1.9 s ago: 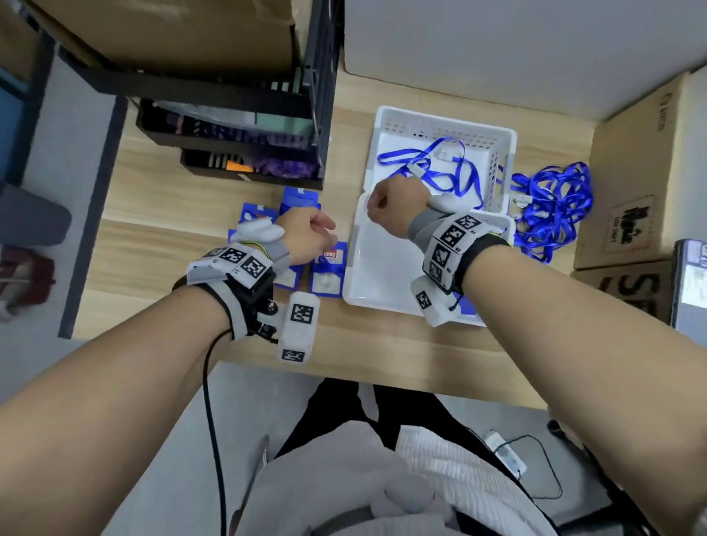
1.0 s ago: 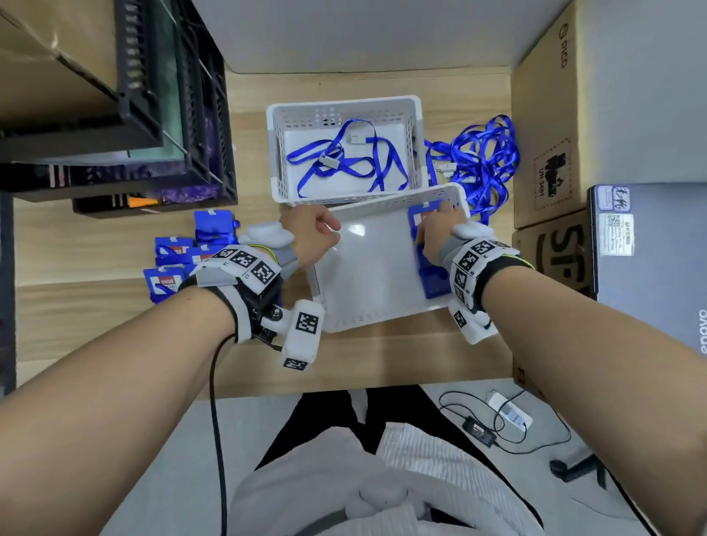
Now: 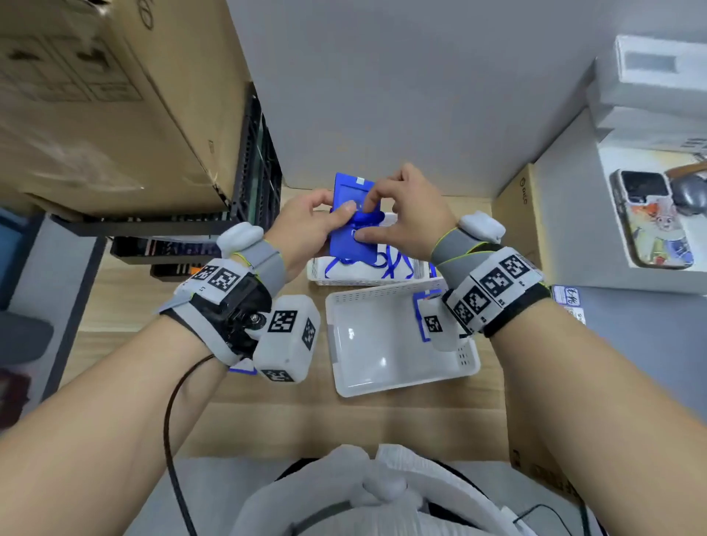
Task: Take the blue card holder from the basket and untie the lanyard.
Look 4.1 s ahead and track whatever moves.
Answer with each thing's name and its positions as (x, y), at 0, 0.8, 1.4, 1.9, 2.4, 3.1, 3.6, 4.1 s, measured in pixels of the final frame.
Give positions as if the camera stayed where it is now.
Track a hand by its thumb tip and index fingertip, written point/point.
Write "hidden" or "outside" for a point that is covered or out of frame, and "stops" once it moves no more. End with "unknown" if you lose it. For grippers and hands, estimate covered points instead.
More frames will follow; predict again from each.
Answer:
blue card holder: (353, 218) (355, 210) (342, 196) (340, 243) (336, 233) (327, 215) (311, 212) (319, 216)
blue lanyard: (362, 218) (356, 201) (346, 189) (364, 254) (348, 237) (388, 270) (375, 276) (409, 272)
left hand: (353, 210)/(353, 209) (352, 222)/(357, 196) (333, 207)/(335, 170) (334, 239)/(349, 233) (343, 221)/(347, 218) (328, 205)/(329, 210) (316, 195)/(313, 198) (349, 216)/(325, 220)
right hand: (355, 235)/(367, 214) (372, 210)/(379, 207) (363, 202)/(374, 205) (398, 200)/(379, 184) (350, 221)/(363, 227) (372, 229)/(370, 175) (357, 222)/(358, 235) (368, 192)/(379, 218)

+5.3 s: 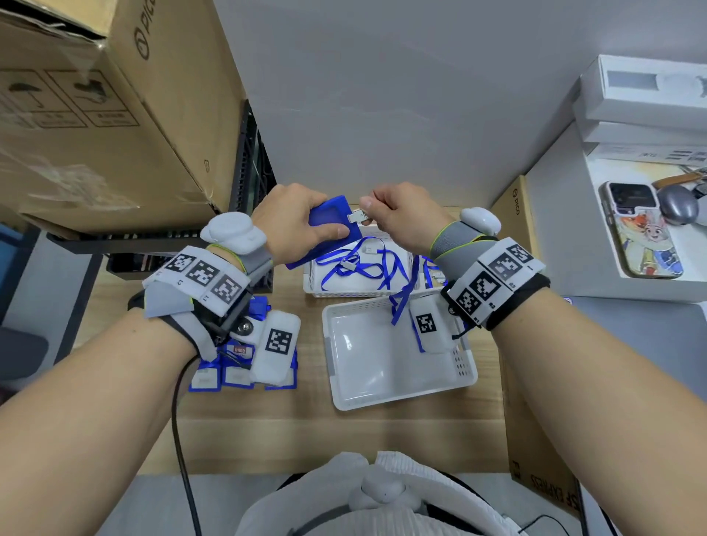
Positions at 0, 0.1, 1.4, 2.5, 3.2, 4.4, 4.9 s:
blue card holder: (327, 230) (320, 239) (324, 245) (351, 273) (331, 284) (322, 246) (325, 226)
blue lanyard: (404, 287) (400, 287) (407, 285) (453, 247) (443, 240) stops
blue lanyard: (351, 265) (351, 265) (351, 265) (351, 265) (351, 265) (376, 193) (390, 246)
left hand: (346, 226)/(325, 233) (347, 224)/(330, 235) (352, 224)/(352, 232) (363, 245)/(359, 261) (338, 266)/(336, 277) (329, 224)/(328, 233) (337, 203)/(340, 210)
right hand: (363, 196)/(372, 222) (359, 200)/(370, 221) (363, 217)/(379, 226) (465, 255)/(468, 259) (396, 238)/(394, 237) (376, 167)/(378, 160) (368, 179)/(366, 183)

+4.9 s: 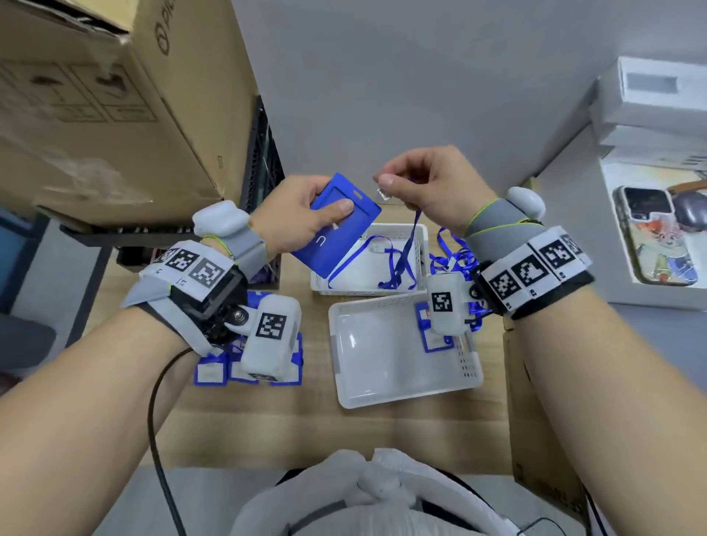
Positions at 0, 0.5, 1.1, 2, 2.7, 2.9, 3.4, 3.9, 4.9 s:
blue card holder: (336, 225) (339, 228) (340, 227) (328, 222) (325, 234) (329, 240) (324, 244) (355, 181) (363, 200)
blue lanyard: (405, 249) (392, 248) (396, 246) (387, 243) (398, 247) (407, 250) (395, 255) (423, 250) (363, 200)
left hand: (349, 202)/(351, 210) (357, 205)/(366, 206) (355, 206)/(362, 209) (347, 199)/(350, 205) (346, 214)/(346, 219) (364, 209)/(354, 220) (360, 199)/(352, 217) (349, 186)/(360, 191) (353, 208)/(345, 210)
right hand: (381, 179)/(379, 183) (367, 187)/(374, 181) (368, 190)/(380, 179) (354, 193)/(352, 183) (369, 196)/(376, 209) (370, 193)/(382, 210) (362, 196)/(376, 213) (391, 161)/(386, 193) (368, 215)/(373, 229)

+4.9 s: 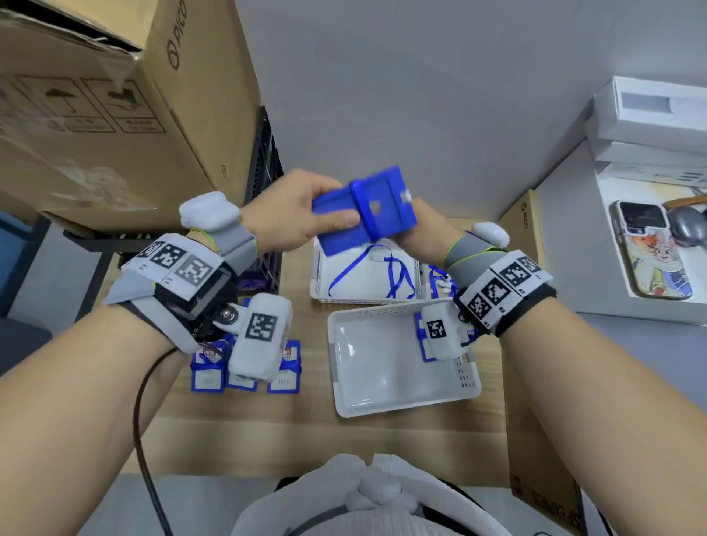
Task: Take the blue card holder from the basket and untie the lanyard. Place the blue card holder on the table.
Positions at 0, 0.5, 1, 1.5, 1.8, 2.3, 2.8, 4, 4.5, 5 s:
blue card holder: (365, 210) (356, 243) (335, 183) (345, 204) (341, 206) (335, 207) (340, 206) (343, 232) (294, 281) (266, 341)
blue lanyard: (365, 210) (361, 241) (340, 187) (349, 190) (347, 190) (341, 195) (349, 205) (352, 231) (298, 275) (269, 333)
left hand: (355, 217)/(346, 220) (355, 236)/(351, 225) (327, 178)/(318, 180) (350, 182)/(335, 197) (345, 197)/(328, 196) (348, 205)/(323, 191) (351, 204)/(327, 193) (346, 225)/(343, 223) (286, 283)/(284, 285) (249, 355)/(246, 342)
right hand: (369, 224)/(373, 238) (359, 204)/(372, 221) (353, 225)/(353, 248) (348, 204)/(361, 212) (347, 208)/(361, 194) (349, 209)/(352, 211) (374, 205)/(360, 193) (369, 220)/(368, 213) (308, 253)/(305, 243) (280, 325)/(284, 323)

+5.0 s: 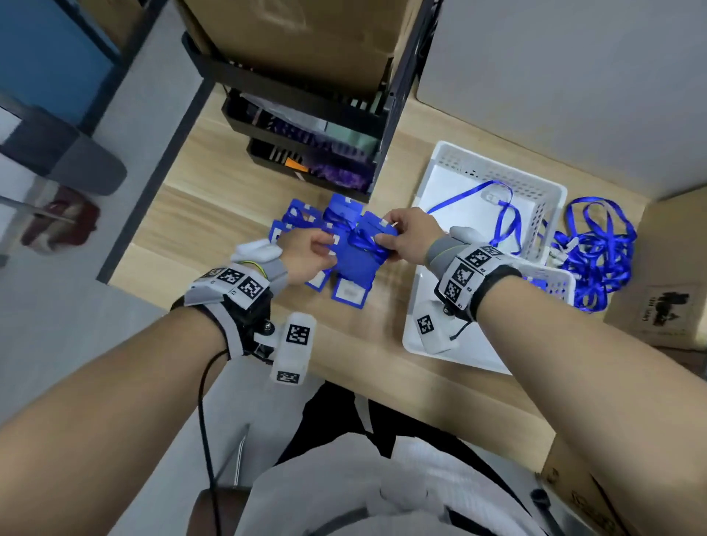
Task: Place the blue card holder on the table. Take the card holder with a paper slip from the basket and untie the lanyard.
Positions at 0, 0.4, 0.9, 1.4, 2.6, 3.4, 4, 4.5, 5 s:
blue card holder: (363, 250) (352, 280) (356, 286) stops
card holder with paper slip: (537, 285) (537, 285) (537, 285) (538, 304) (554, 224) (612, 178) (632, 165) (633, 171) (562, 235)
blue lanyard: (366, 242) (354, 273) (357, 279) stops
blue lanyard: hidden (524, 302) (524, 302) (524, 302) (517, 231) (557, 167) (557, 142) (562, 158) (530, 221)
left hand: (335, 257)/(333, 243) (332, 273)/(336, 266) (370, 252)/(376, 249) (476, 263)/(484, 264) (513, 212)/(502, 212) (549, 183)/(568, 152) (565, 175)/(552, 142) (564, 177)/(543, 136) (505, 236)/(519, 211)
right hand: (375, 237)/(380, 236) (368, 266)/(368, 259) (395, 242)/(394, 239) (518, 299)/(525, 292) (535, 210)/(546, 203) (575, 175)/(580, 189) (564, 184)/(552, 183) (569, 180)/(594, 179) (590, 177)/(584, 165)

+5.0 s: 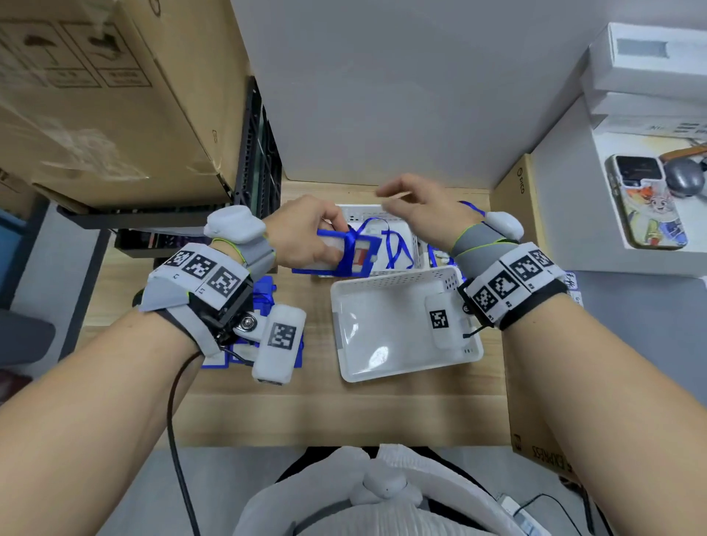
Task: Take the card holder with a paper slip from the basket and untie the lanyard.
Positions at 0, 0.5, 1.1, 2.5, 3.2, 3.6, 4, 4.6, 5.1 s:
card holder with paper slip: (337, 253) (315, 236) (316, 228) (331, 218) (318, 234) (306, 235) (323, 237) (341, 248) (342, 255)
blue lanyard: (356, 245) (355, 252) (376, 262) (396, 269) (394, 269) (416, 264) (454, 231) (464, 238) (461, 224)
left hand: (346, 261)/(347, 241) (327, 236)/(322, 227) (328, 228)/(333, 206) (357, 219)/(339, 224) (353, 228)/(341, 228) (339, 215)/(337, 203) (358, 218)/(352, 213) (360, 224)/(368, 225) (359, 234)/(358, 240)
right hand: (383, 202)/(377, 196) (399, 256)/(410, 257) (399, 237)/(402, 242) (369, 201)/(370, 227) (361, 201)/(376, 221) (378, 186)/(398, 209) (446, 121)/(461, 139) (455, 199)/(462, 206) (451, 225)/(443, 223)

